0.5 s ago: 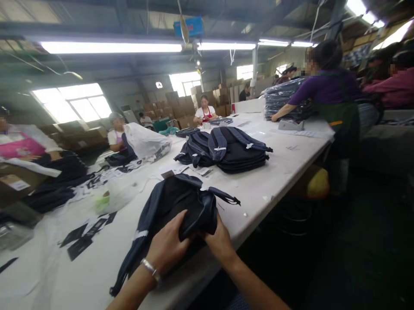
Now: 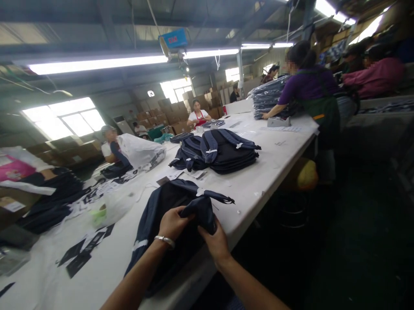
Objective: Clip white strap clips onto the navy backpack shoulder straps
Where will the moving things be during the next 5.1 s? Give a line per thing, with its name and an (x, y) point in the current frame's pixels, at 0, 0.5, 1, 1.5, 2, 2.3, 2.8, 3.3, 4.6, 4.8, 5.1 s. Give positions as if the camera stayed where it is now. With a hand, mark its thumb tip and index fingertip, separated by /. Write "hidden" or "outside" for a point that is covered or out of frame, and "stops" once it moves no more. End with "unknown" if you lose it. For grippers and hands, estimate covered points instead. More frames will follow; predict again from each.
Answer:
navy backpack with white strap wraps: (171, 226) (172, 229) (178, 232) (180, 231) (178, 227) (180, 227) (183, 222) (183, 223) (179, 227) stops
left hand: (194, 215)/(192, 213) (199, 221)/(196, 215) (210, 242)/(220, 221) (211, 289)/(223, 282) (142, 299)/(135, 287) (153, 272)/(140, 264) (153, 258)/(153, 259) (150, 263)/(147, 261) (140, 272)/(129, 268) (133, 275)/(137, 271) (132, 281)/(138, 275)
right hand: (201, 227)/(210, 212) (214, 215)/(209, 218) (224, 212)/(220, 220) (213, 243)/(211, 234) (170, 264)/(162, 251) (173, 245)/(174, 234) (181, 243)/(181, 233) (178, 250)/(174, 238) (175, 257)/(169, 245) (175, 262)/(167, 250) (175, 271)/(163, 264)

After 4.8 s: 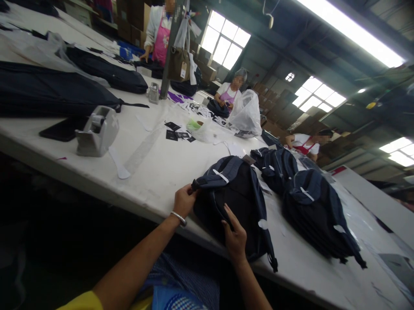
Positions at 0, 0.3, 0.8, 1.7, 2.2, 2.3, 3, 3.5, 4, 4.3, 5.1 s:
navy backpack with white strap wraps: (234, 202) (233, 204) (230, 202) (230, 200) (231, 201) (231, 200) (231, 204) (235, 201) (235, 199) (233, 199) (226, 196)
left hand: (201, 189)/(200, 187) (196, 189)/(195, 188) (199, 199)/(196, 182) (208, 199)/(201, 189) (208, 193)/(207, 189) (206, 191)/(207, 188) (190, 193)/(191, 194) (201, 204)/(196, 190) (209, 200)/(205, 195) (208, 198)/(209, 191) (196, 196)/(196, 197)
right hand: (224, 220)/(225, 207) (218, 223)/(218, 210) (218, 219)/(218, 206) (216, 197)/(217, 189) (216, 198)/(217, 192) (215, 198)/(217, 192) (209, 220)/(205, 204) (220, 215)/(223, 202) (231, 209)/(235, 199) (231, 208)/(236, 197) (233, 199)/(235, 195)

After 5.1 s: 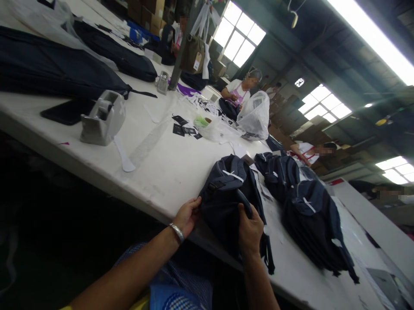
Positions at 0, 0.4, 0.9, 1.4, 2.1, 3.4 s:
left hand: (202, 198)/(202, 199) (201, 203)/(195, 195) (212, 204)/(208, 198) (205, 203)/(201, 190) (199, 197)/(193, 185) (193, 192)/(190, 186)
right hand: (241, 206)/(242, 201) (236, 207)/(238, 201) (233, 208)/(237, 198) (216, 208)/(222, 196) (212, 208)/(212, 197) (202, 201)/(201, 187)

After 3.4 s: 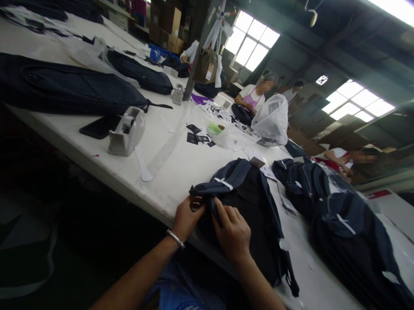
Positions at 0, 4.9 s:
navy backpack with loose straps: (71, 86) (89, 82)
left hand: (207, 203)/(204, 197) (81, 107)/(94, 97)

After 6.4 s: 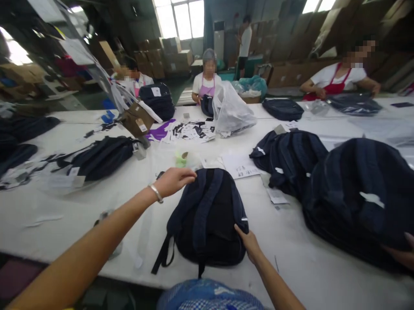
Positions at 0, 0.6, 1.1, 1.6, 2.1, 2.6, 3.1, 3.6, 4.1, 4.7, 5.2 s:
navy backpack with loose straps: (208, 215) (213, 211) (224, 224) (230, 224) (232, 218) (230, 218) (227, 219) (225, 217) (214, 212) stops
left hand: (195, 182)/(197, 182) (213, 223)/(213, 218) (243, 182)/(243, 175) (260, 189)/(258, 180) (262, 187)/(258, 177) (259, 181)/(255, 174) (253, 176)/(251, 174) (251, 181)/(251, 177) (241, 190)/(246, 189) (233, 232)/(233, 226) (238, 234)/(237, 232)
right hand: (235, 225)/(234, 223) (233, 235)/(224, 235) (247, 213)/(248, 206) (252, 211)/(255, 204) (258, 213)/(257, 205) (251, 215)/(245, 217) (245, 215)/(241, 217) (240, 216)/(240, 214) (239, 211)/(237, 212) (236, 214)/(233, 212) (232, 219)/(231, 217)

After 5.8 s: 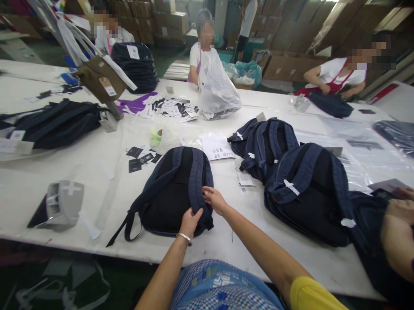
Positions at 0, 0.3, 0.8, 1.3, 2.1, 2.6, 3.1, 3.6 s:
left hand: (204, 208)/(202, 206) (207, 208)/(203, 203) (197, 199)/(195, 193) (201, 197)/(202, 197) (201, 201)/(201, 203) (199, 207)/(198, 204) (198, 209)/(196, 205) (195, 211)/(194, 207)
right hand: (203, 191)/(202, 191) (205, 195)/(200, 203) (204, 195)/(202, 195) (206, 193)/(204, 194) (201, 198)/(200, 200) (219, 206)/(217, 203) (254, 209)/(256, 206) (247, 217)/(246, 215)

